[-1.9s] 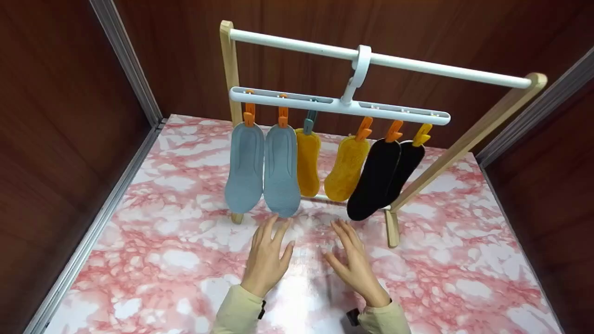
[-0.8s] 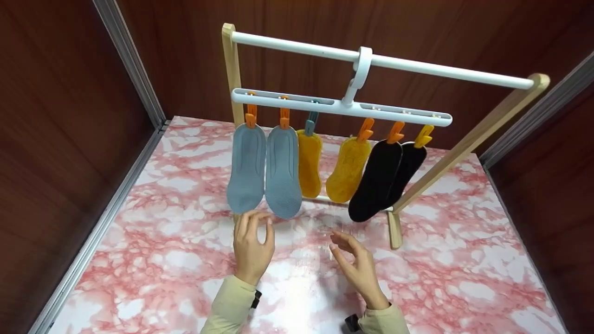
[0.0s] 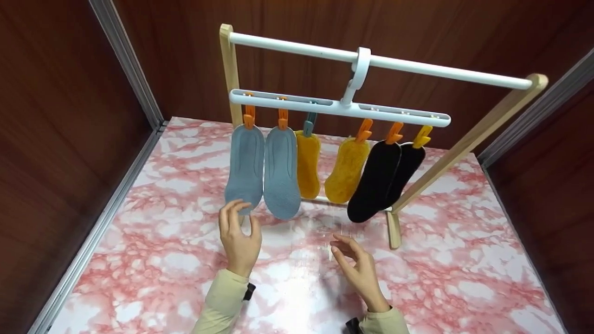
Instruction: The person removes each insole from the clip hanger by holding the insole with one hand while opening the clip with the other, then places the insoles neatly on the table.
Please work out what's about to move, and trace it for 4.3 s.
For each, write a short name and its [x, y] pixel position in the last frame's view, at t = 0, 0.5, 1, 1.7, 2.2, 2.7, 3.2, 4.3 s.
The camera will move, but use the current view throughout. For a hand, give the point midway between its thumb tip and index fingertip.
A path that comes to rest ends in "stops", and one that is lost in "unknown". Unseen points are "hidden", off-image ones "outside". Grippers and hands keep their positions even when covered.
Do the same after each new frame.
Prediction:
left hand: [255, 207] [243, 190] [242, 180] [246, 174] stops
right hand: [338, 239] [337, 239] [339, 240] [339, 241] [338, 241] [328, 236] [319, 229] [315, 212]

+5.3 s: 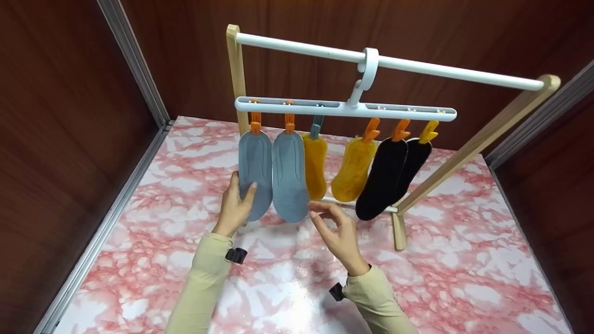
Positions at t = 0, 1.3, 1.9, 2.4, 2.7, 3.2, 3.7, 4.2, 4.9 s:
right hand: [316, 207] [309, 190] [301, 181] [297, 175] [289, 170] [282, 163] [276, 152] [271, 144] [269, 135]

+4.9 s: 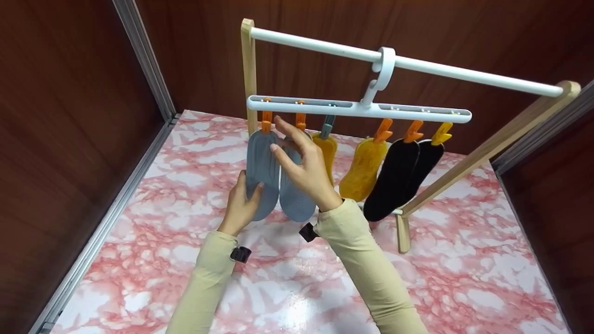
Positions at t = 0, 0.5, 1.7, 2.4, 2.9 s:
right hand: [279, 131] [275, 124] [271, 115] stops

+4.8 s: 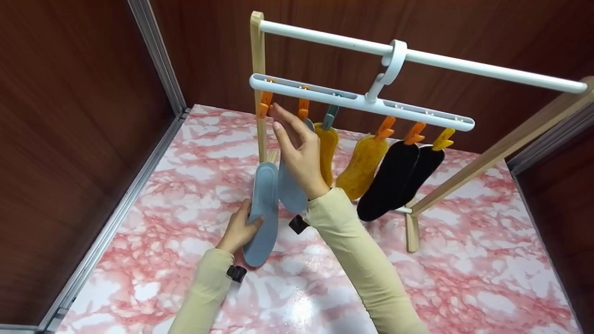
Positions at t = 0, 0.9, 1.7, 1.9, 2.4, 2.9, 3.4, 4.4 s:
blue-gray insole: [264, 214] [268, 227] [275, 232] [276, 233] stops
blue-gray insole: [289, 182] [289, 182] [289, 182] [289, 182] [289, 182] [289, 182] [289, 182] [297, 163]
left hand: [266, 208] [270, 218] [278, 222] [278, 222] [278, 223] [276, 224] [275, 212] [295, 178]
right hand: [279, 116] [294, 125] [309, 127] [311, 129] [317, 130] [319, 129] stops

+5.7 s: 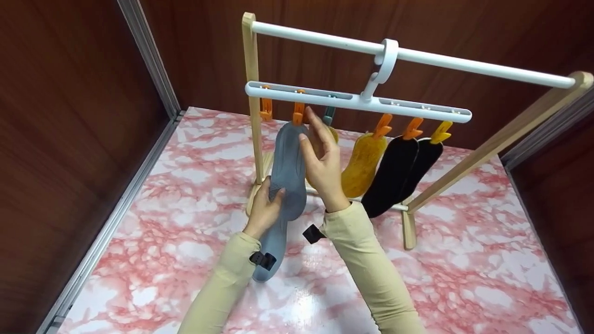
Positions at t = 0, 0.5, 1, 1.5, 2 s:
blue-gray insole: [289, 171] [285, 174] [285, 174] [283, 177] [281, 182]
right hand: [308, 122] [302, 115] [298, 112] stops

